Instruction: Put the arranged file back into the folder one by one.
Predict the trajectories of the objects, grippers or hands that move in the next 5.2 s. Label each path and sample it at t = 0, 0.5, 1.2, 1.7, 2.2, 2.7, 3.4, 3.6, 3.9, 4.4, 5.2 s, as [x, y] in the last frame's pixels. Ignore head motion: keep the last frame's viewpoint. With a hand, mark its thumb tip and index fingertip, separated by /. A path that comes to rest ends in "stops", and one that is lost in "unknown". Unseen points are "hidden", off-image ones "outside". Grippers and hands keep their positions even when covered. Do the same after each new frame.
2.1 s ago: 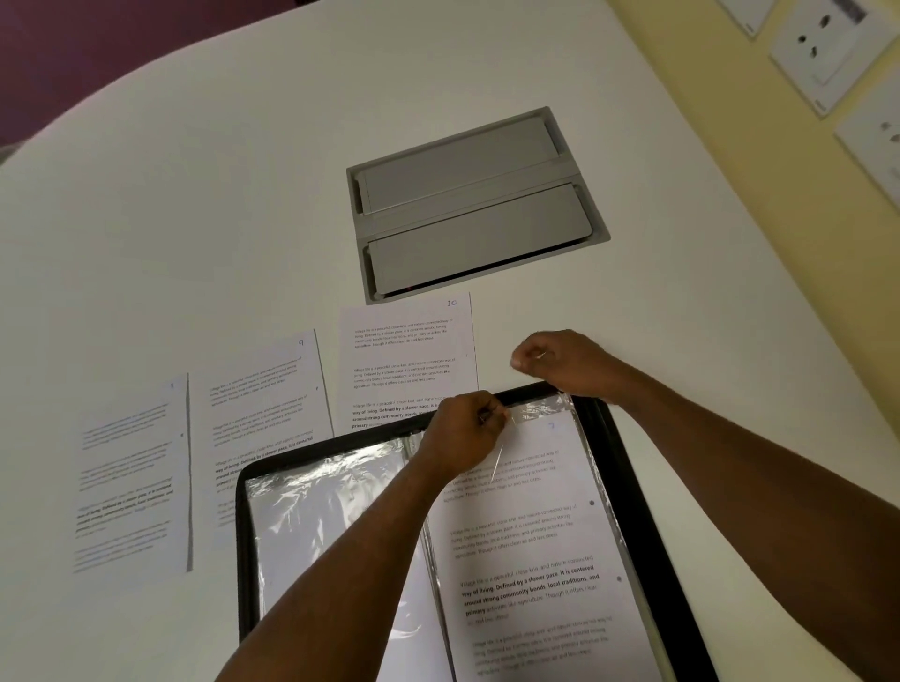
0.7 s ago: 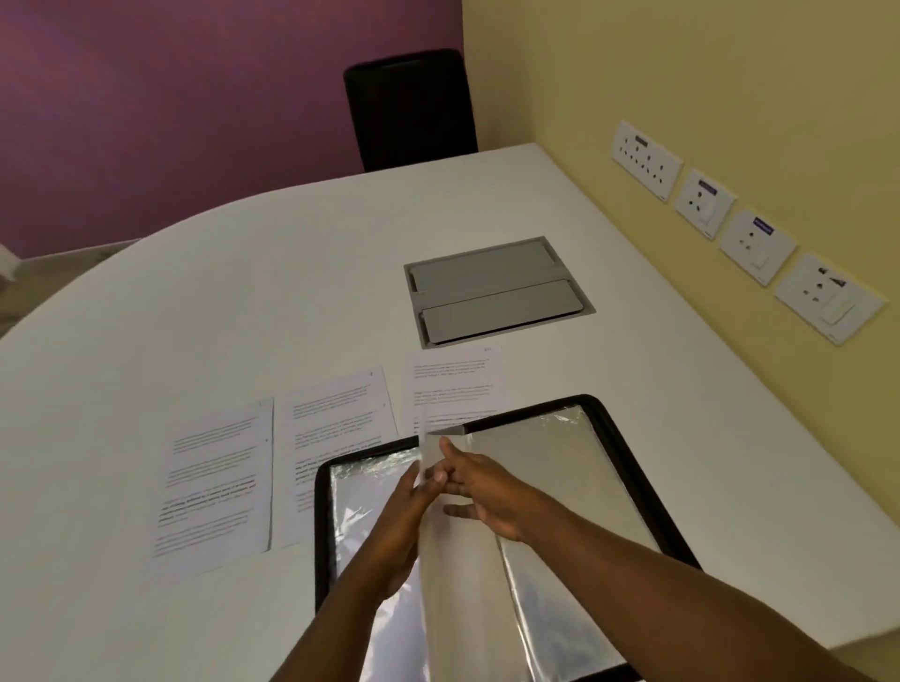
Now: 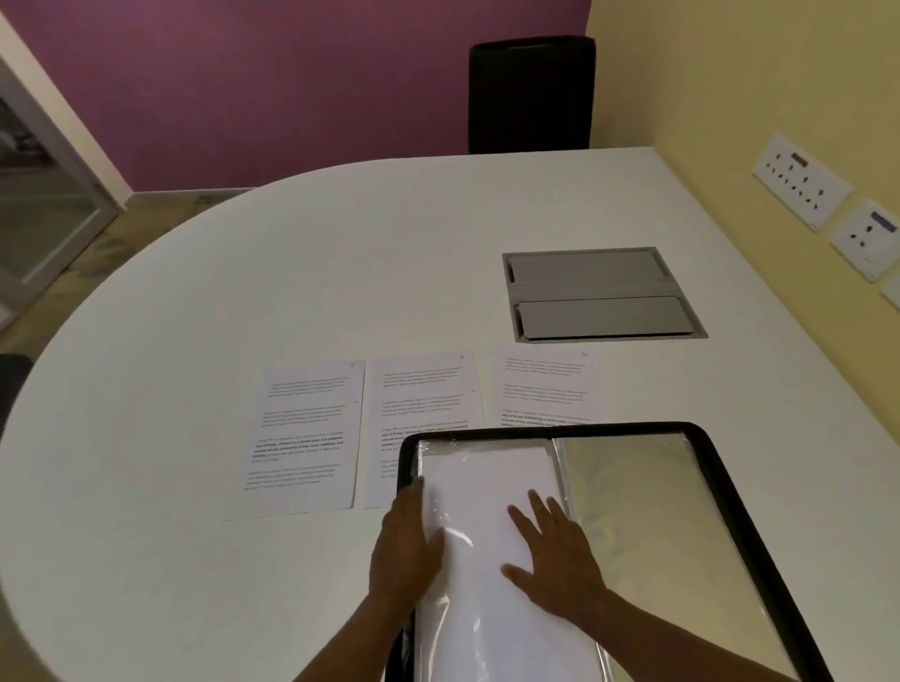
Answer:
printed sheet numbered 8: [302, 437] [302, 437] [302, 437] [302, 437] [308, 437] [307, 441] [461, 440] [526, 450] [625, 474] [732, 410] [739, 369]
clear plastic sleeve with printed sheet: [499, 562] [482, 541] stops
clear plastic sleeve: [664, 548] [664, 548] [664, 548] [664, 548] [664, 548] [664, 548] [664, 548] [664, 548] [664, 548] [664, 548] [642, 547]
left hand: [445, 524]/[421, 477] [454, 567]/[440, 500] [484, 495]/[471, 460] [328, 443]/[300, 432] [272, 445]/[228, 454] [275, 453]/[237, 461] [389, 452]/[396, 449] [454, 460]/[463, 454] [555, 476]/[563, 476] [612, 465]/[600, 434] [631, 454]/[624, 443]
right hand: [503, 559]/[513, 498] [480, 579]/[497, 523] [504, 485]/[516, 480] [395, 453]/[394, 447] [351, 451]/[357, 452] [340, 454]/[339, 450] [517, 456]/[510, 446] [587, 462]/[579, 457] [684, 457]/[676, 460] [800, 398]/[797, 395] [800, 370]/[794, 368]

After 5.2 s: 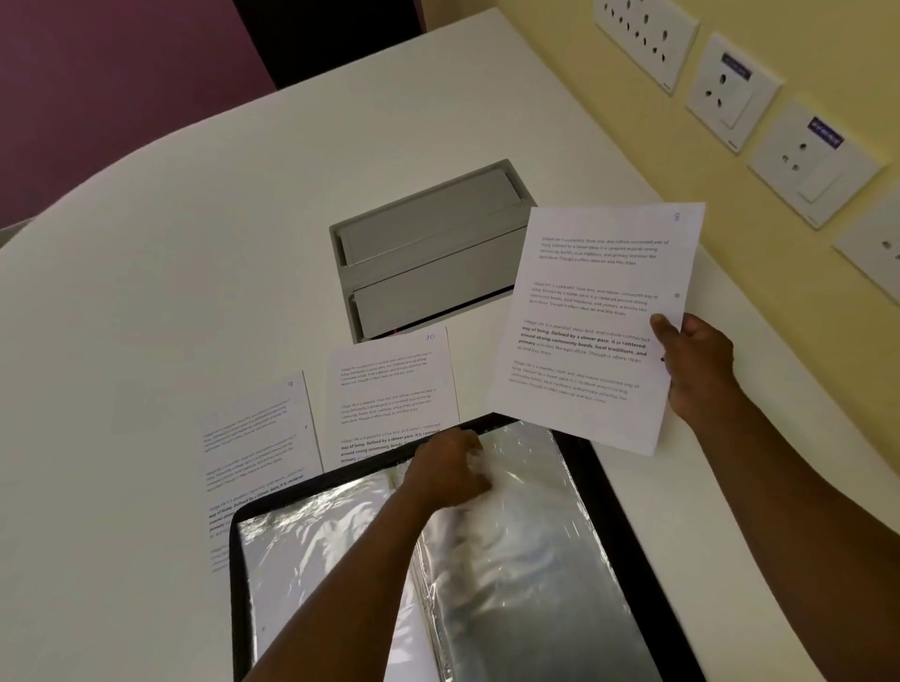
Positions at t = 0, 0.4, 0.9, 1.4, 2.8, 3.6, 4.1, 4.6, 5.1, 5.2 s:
printed sheet numbered 8: [596, 323] [569, 297] [509, 266] [428, 338] [449, 358] [471, 424] [480, 454] [496, 510] [519, 568] [520, 574]
left hand: [486, 474]/[482, 456] [478, 457]/[479, 448] [474, 451]/[481, 450] [469, 446]/[477, 437] [428, 461]/[432, 458] [462, 449]/[466, 449] stops
right hand: [656, 317]/[651, 313] [626, 294]/[621, 292] [561, 277]/[556, 274] [483, 326]/[478, 325] [497, 341]/[491, 335] [510, 400]/[505, 394] [495, 403]/[501, 403] [484, 393]/[485, 380] [514, 440]/[507, 434] [506, 433]/[505, 434]

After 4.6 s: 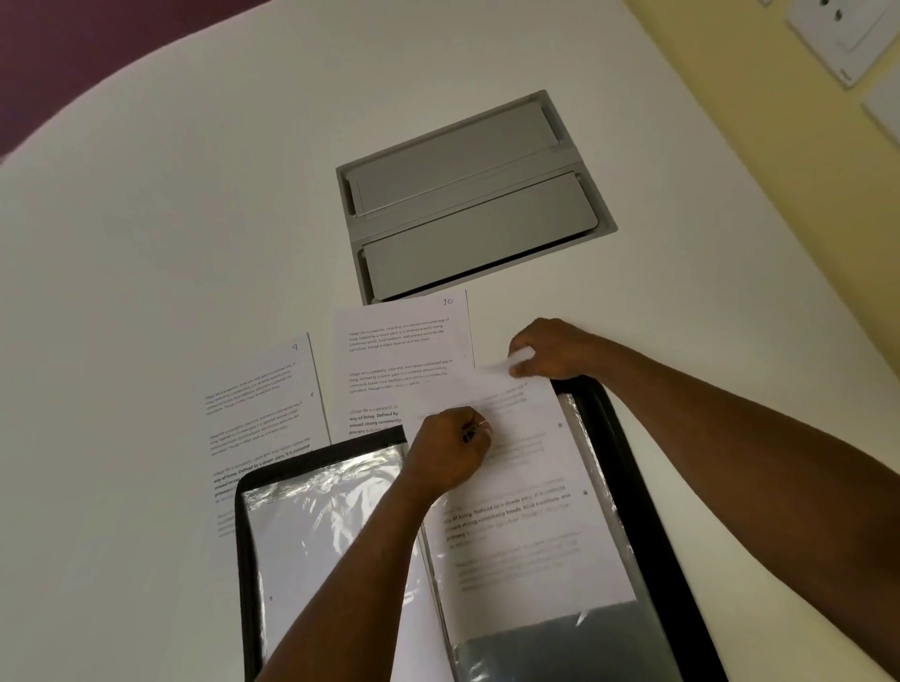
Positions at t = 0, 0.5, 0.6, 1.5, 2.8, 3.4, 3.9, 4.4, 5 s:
printed sheet numbered 8: [513, 495] [536, 556] [537, 563] [543, 584] [341, 656] [339, 616] stops
clear plastic sleeve: [532, 546] [536, 550] [537, 553] [543, 577] [339, 652] [337, 610] stops
left hand: [486, 427]/[488, 434] [485, 427]/[490, 434] [486, 427]/[489, 434] [475, 439]/[466, 416] [248, 644]/[258, 627] [334, 618]/[288, 548] [361, 655]/[318, 550] [364, 653]/[318, 549] [331, 599]/[312, 546]
right hand: [506, 370]/[507, 354] [537, 423]/[528, 415] [529, 416]/[526, 415] [560, 486]/[598, 499] [358, 629]/[362, 572] [371, 681]/[367, 563] [373, 668]/[388, 559] [373, 663]/[388, 560] [366, 613]/[374, 561]

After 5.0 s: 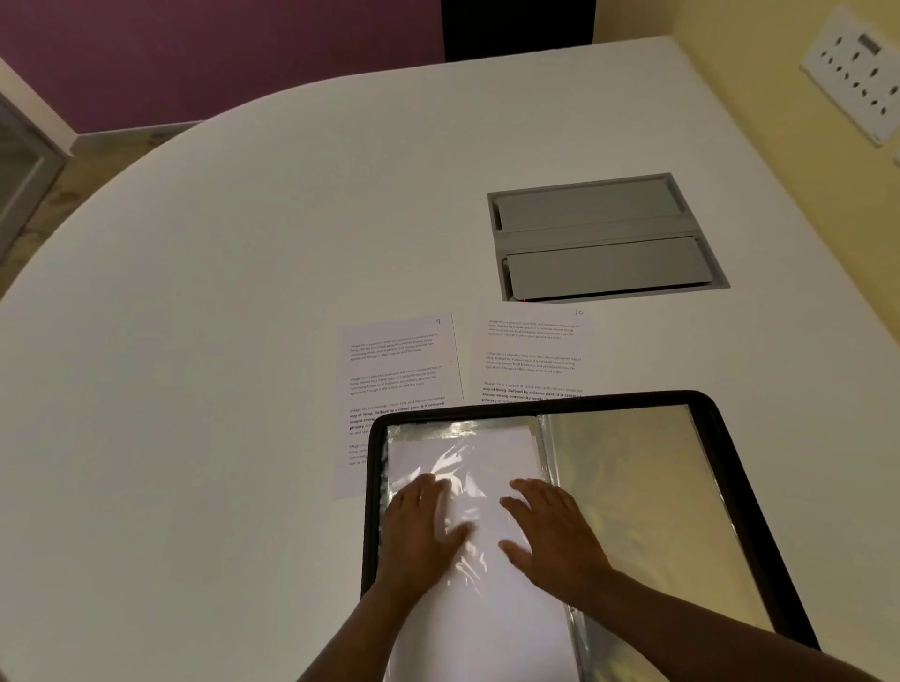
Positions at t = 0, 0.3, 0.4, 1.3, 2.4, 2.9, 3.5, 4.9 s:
printed sheet numbered 9: [398, 397] [398, 397] [398, 397] [397, 326] [668, 484] [762, 444] [767, 389] [758, 287]
clear plastic sleeve: [654, 523] [654, 523] [654, 523] [654, 523] [654, 523] [654, 523] [637, 541] [646, 535]
left hand: [477, 522]/[449, 481] [394, 419]/[368, 404] [378, 404]/[340, 394] [334, 337]/[333, 338] [569, 471]/[573, 471] [605, 478]/[594, 442] [604, 456]/[607, 432] [640, 415]/[638, 417]
right hand: [497, 547]/[501, 508] [465, 422]/[470, 405] [453, 393]/[461, 374] [448, 305]/[451, 312] [746, 463]/[734, 452] [852, 436]/[843, 431] [846, 389]/[840, 386] [804, 317]/[805, 309]

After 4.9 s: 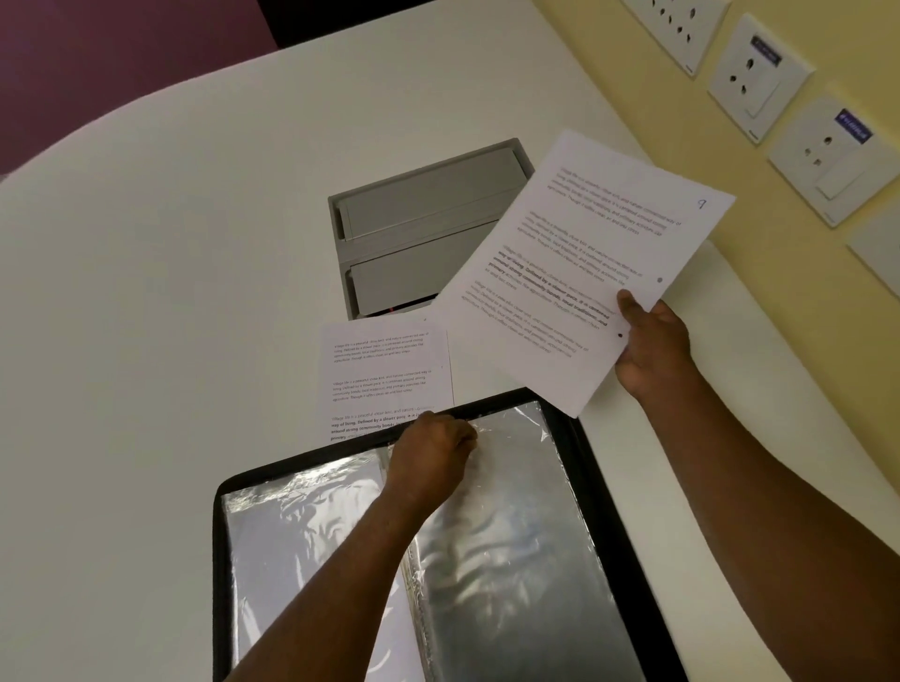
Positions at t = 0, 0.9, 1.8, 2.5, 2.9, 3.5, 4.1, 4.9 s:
printed sheet numbered 9: [577, 267] [460, 324] [458, 336] [458, 347] [451, 390] [475, 442] [491, 510] [503, 557]
left hand: [473, 433]/[476, 434] [475, 433]/[475, 421] [416, 444]/[427, 431] [413, 445]/[423, 444] [415, 442]/[422, 439] [452, 428]/[456, 431] [448, 424]/[451, 428] [441, 428]/[446, 431]
right hand: [617, 295]/[618, 286] [506, 328]/[504, 323] [502, 327]/[495, 319] [499, 336]/[493, 327] [495, 370]/[487, 360] [483, 376]/[483, 370] [474, 391]/[476, 384] [491, 371]/[494, 377]

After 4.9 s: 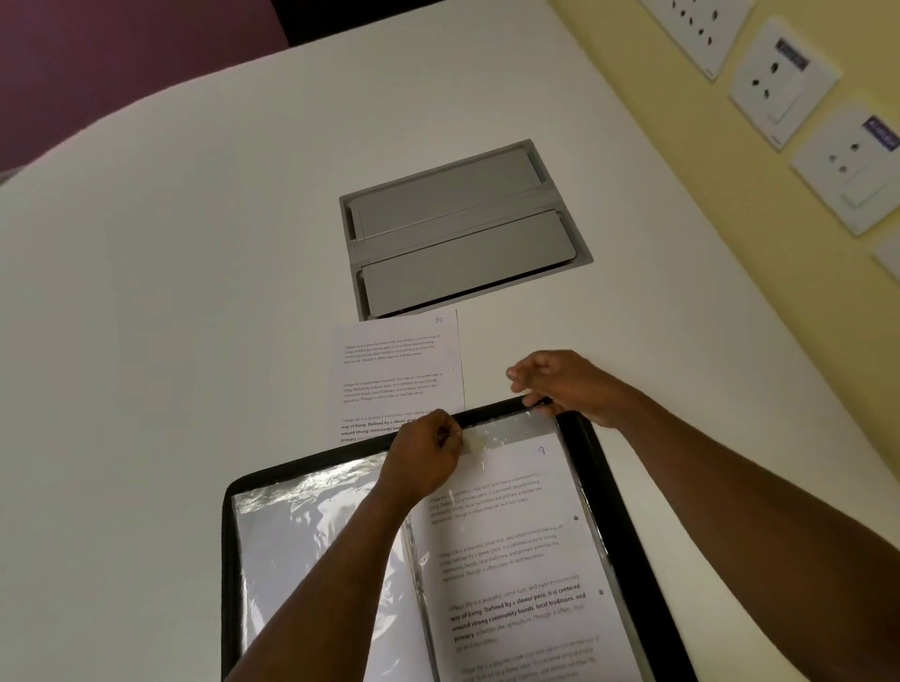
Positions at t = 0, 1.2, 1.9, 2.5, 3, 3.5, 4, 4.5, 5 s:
printed sheet numbered 9: [517, 570] outside [338, 593] stops
printed sheet numbered 10: [397, 382] [397, 382] [397, 382] [397, 382] [389, 380] [374, 365] [321, 299] [572, 404] [659, 400]
clear plastic sleeve: [517, 555] [358, 681] [337, 586] stops
left hand: [454, 434]/[459, 436] [300, 630]/[316, 586] [337, 639]/[307, 574] [334, 461]/[308, 433] [356, 387]/[327, 389] [312, 361]/[315, 356] [236, 295]/[232, 279] [402, 452]/[397, 427] [468, 487]/[465, 441]
right hand: [507, 376]/[509, 381] [336, 543]/[326, 543] [367, 670]/[359, 576] [421, 420]/[432, 398] [437, 363]/[456, 362] [424, 338]/[431, 334] [406, 246]/[412, 230] [648, 381]/[649, 369] [734, 391]/[734, 380]

